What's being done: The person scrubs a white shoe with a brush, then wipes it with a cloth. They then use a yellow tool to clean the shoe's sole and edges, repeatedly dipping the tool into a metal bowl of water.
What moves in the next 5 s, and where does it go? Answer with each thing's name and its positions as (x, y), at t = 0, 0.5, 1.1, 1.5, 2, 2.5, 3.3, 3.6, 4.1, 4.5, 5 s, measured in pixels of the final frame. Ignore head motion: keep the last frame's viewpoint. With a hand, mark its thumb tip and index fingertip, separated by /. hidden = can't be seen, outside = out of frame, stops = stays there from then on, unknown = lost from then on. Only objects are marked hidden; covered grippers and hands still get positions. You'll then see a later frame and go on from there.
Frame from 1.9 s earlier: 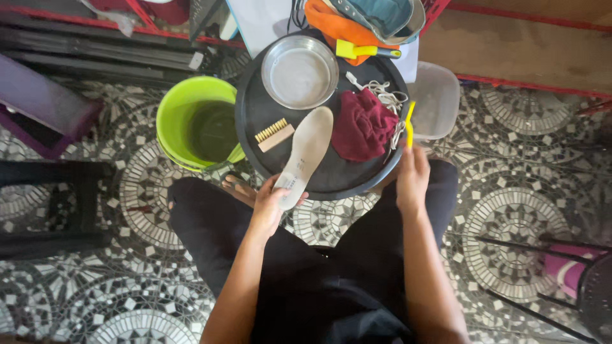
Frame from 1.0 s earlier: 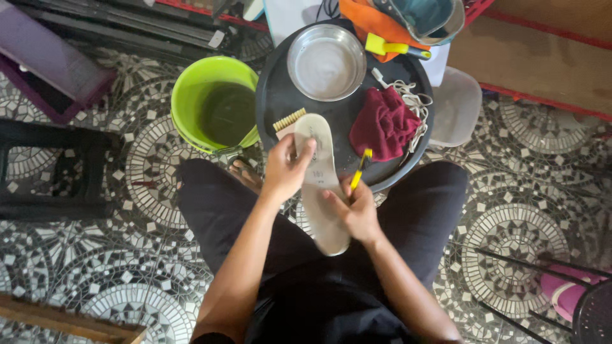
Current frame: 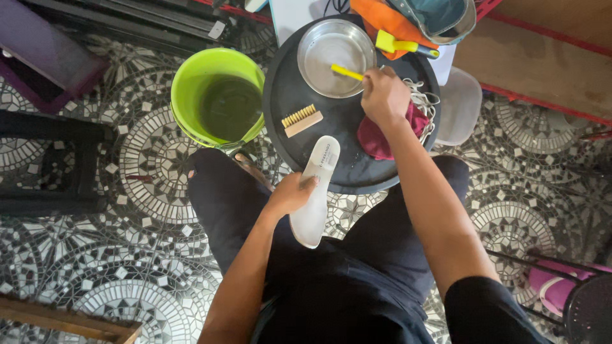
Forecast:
thin yellow angled brush: (354, 75) (342, 149) (344, 144) (326, 158) (328, 163) (326, 157) (342, 171) (350, 155) (364, 90) (352, 69) (352, 137)
left hand: (319, 179)/(307, 190) (316, 171)/(300, 188) (313, 172)/(299, 185) (313, 172)/(300, 184) (314, 171)/(301, 182) (313, 170)/(299, 182) (313, 170)/(299, 183) (313, 170)/(298, 183) (313, 171)/(301, 184) (313, 169)/(299, 184) (315, 164)/(300, 169)
right hand: (366, 80)/(367, 78) (352, 145)/(357, 145) (346, 146)/(351, 151) (340, 153)/(346, 159) (341, 155)/(347, 162) (340, 152)/(346, 159) (355, 167)/(362, 170) (356, 161)/(363, 165) (371, 102)/(374, 98) (362, 83)/(363, 78) (357, 130)/(366, 132)

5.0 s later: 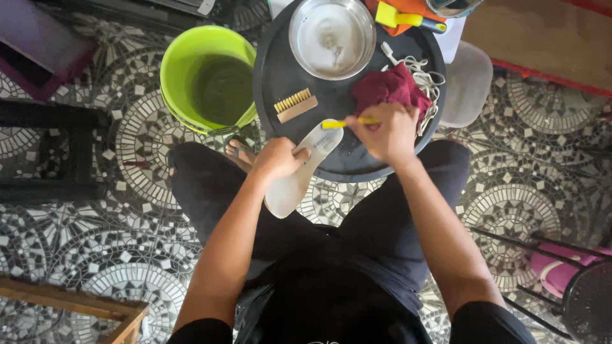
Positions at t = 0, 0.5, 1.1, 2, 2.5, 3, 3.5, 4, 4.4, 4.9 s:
thin yellow angled brush: (347, 123) (333, 151) (357, 136) (334, 150) (334, 151) (339, 155) (342, 151) (347, 142) (355, 141) (350, 147)
right hand: (352, 116)/(362, 118) (339, 144)/(348, 148) (352, 137)/(360, 145) (341, 142)/(348, 150) (341, 143)/(349, 150) (346, 145)/(354, 152) (347, 146)/(356, 152) stops

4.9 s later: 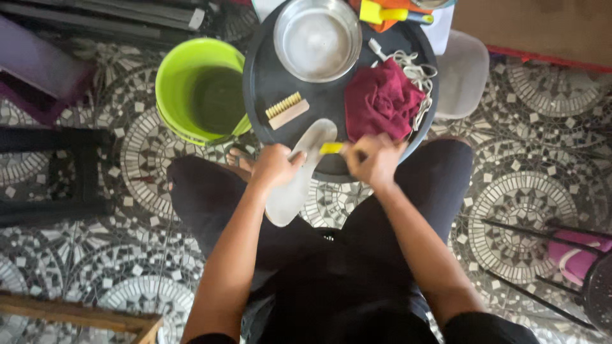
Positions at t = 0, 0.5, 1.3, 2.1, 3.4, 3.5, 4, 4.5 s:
thin yellow angled brush: (344, 148) (338, 151) (346, 135) (345, 120) (347, 65) (341, 59) (332, 117) (338, 123)
right hand: (344, 146)/(354, 151) (339, 147)/(350, 152) (345, 135)/(353, 143) (343, 125)/(347, 133) (346, 64)/(361, 68) (339, 60)/(352, 61) (335, 107)/(350, 113) (335, 129)/(342, 135)

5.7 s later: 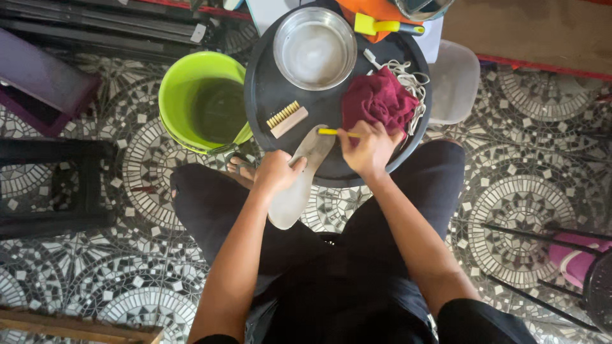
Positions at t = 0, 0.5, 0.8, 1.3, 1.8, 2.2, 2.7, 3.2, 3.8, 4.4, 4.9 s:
thin yellow angled brush: (340, 133) (342, 137) (333, 142) (331, 150) (336, 150) (344, 143) (345, 143) (362, 126) (364, 131) (371, 102) (362, 127)
maroon cloth: (379, 104) (379, 104) (379, 104) (379, 104) (379, 104) (379, 104) (379, 104) (379, 104) (345, 124) (368, 121) (376, 109)
right hand: (335, 139)/(342, 146) (338, 139)/(347, 143) (337, 142)/(346, 145) (337, 146)/(346, 152) (341, 147)/(349, 154) (340, 147)/(347, 154) (343, 146)/(351, 154) (355, 135)/(372, 133) (342, 135)/(358, 125) (363, 113)/(370, 94) (369, 136)/(365, 127)

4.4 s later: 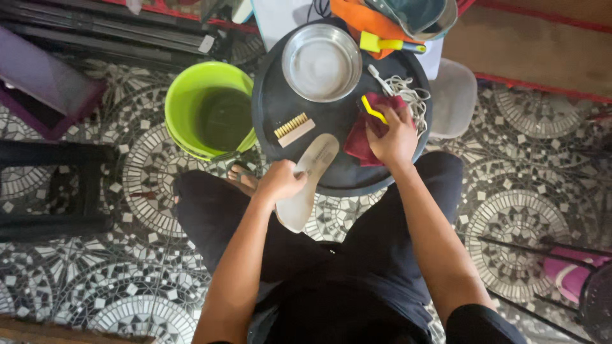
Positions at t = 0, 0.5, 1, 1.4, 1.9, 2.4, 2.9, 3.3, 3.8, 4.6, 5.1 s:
white shoe insole: (306, 182) (306, 178) (301, 174) (304, 169) (309, 162) (307, 158) (308, 163) (310, 160) (308, 161) (308, 163) (309, 155)
thin yellow angled brush: (376, 113) (366, 136) (338, 66) (342, 63) (336, 130) (330, 137) (323, 146) (339, 129) (323, 143) (322, 146) (339, 127)
maroon cloth: (375, 130) (386, 117) stops
left hand: (304, 175)/(294, 178) (307, 174)/(295, 178) (282, 177)/(264, 171) (283, 190)/(278, 176) (306, 169)/(257, 140) (313, 168)/(259, 133) stops
right hand: (367, 123)/(375, 105) (373, 145)/(370, 137) (353, 79)/(348, 66) (356, 79)/(351, 66) (335, 129)/(347, 125) (332, 132)/(345, 128) (331, 130)/(343, 130) (335, 127)/(346, 125) (325, 133)/(342, 134) (336, 133)/(345, 135) (339, 128)/(351, 130)

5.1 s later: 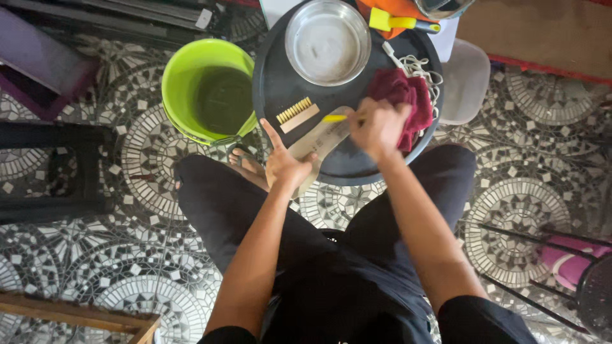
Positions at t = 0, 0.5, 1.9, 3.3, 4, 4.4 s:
thin yellow angled brush: (344, 118) (342, 127) (323, 144) (404, 119) (368, 99) (396, 69)
maroon cloth: (401, 105) (401, 105) (401, 105) (398, 112) (395, 112) (385, 113)
right hand: (344, 120)/(357, 122) (343, 125)/(356, 128) (341, 129)/(354, 134) (390, 121)/(404, 118) (375, 111)/(378, 93) (400, 86)/(402, 70)

